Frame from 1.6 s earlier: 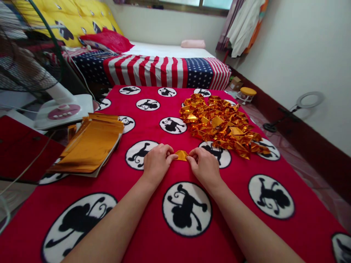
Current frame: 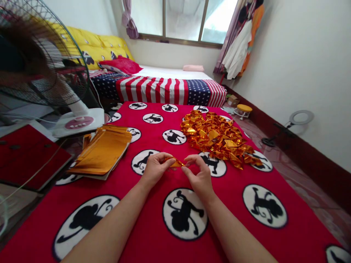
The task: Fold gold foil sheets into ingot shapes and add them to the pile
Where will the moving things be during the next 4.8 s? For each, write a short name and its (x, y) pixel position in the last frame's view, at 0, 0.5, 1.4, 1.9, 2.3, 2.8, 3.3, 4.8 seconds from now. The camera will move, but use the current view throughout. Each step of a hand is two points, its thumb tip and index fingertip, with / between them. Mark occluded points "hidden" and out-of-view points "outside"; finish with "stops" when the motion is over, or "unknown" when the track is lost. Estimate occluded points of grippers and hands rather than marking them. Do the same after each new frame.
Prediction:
left hand: (178, 160)/(175, 160) (177, 161)/(175, 160) (179, 162)/(177, 163) (175, 160)/(173, 160) (175, 160)/(175, 158) (179, 164)/(179, 168) (179, 163)/(170, 174) (178, 162)/(172, 174)
right hand: (184, 166)/(185, 162) (183, 166)/(184, 168) (179, 168)/(181, 173) (187, 162)/(188, 170) (186, 164)/(186, 171) (181, 164)/(181, 169) (186, 163)/(185, 169) (184, 163)/(183, 171)

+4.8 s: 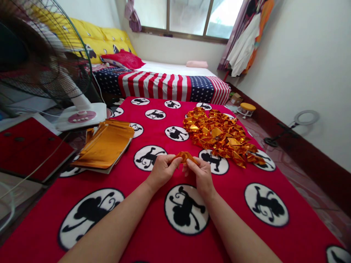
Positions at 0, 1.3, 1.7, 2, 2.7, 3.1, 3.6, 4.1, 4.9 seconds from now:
folded gold foil ingot: (184, 157) (182, 162) (184, 159) (184, 157) (182, 157) (181, 158) (182, 158) (182, 157) (182, 164)
left hand: (181, 159)/(175, 170) (179, 158)/(171, 168) (179, 158)/(177, 162) (180, 162)/(182, 157) (176, 159)/(180, 155) (170, 159)/(178, 157) (173, 161)/(177, 155) (172, 159)/(172, 163) (173, 162)/(171, 168)
right hand: (187, 159)/(186, 167) (188, 161)/(188, 172) (189, 160)/(191, 156) (190, 158)/(191, 157) (187, 159)/(187, 159) (185, 161)/(185, 159) (189, 162)/(186, 161) (192, 160)/(188, 157) (190, 163)/(190, 169)

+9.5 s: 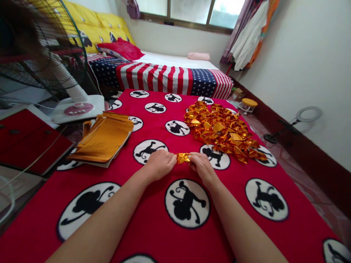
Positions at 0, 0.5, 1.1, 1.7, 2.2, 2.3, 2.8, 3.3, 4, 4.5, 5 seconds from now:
left hand: (175, 156)/(171, 166) (175, 156)/(171, 166) (176, 152)/(168, 163) (174, 147)/(166, 158) (176, 149)/(170, 160) (174, 147)/(168, 159) (176, 150)/(170, 161) stops

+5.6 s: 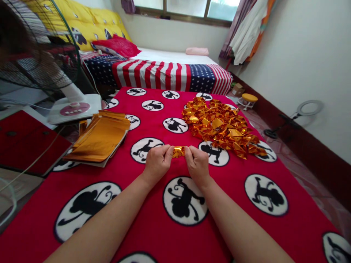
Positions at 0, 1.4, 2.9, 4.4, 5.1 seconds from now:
left hand: (173, 148)/(168, 159) (170, 145)/(169, 153) (173, 146)/(172, 152) (177, 150)/(172, 160) (174, 153)/(171, 160)
right hand: (187, 150)/(192, 163) (188, 149)/(188, 157) (185, 152)/(183, 155) (189, 148)/(191, 152) (189, 148)/(187, 148)

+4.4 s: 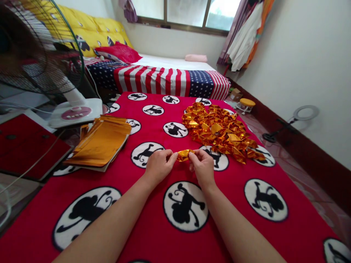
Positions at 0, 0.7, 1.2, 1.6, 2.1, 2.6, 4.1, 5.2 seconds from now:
left hand: (177, 154)/(172, 164) (174, 156)/(171, 164) (178, 161)/(174, 166) (178, 163)/(174, 167) (174, 156)/(169, 166) (176, 156)/(170, 165) (170, 148)/(168, 162) (175, 151)/(172, 164)
right hand: (189, 152)/(190, 156) (188, 152)/(187, 152) (189, 153)/(188, 155) (187, 154)/(187, 156) (187, 155)/(187, 154) (188, 155)/(189, 152) (186, 155)/(187, 166) (189, 154)/(191, 165)

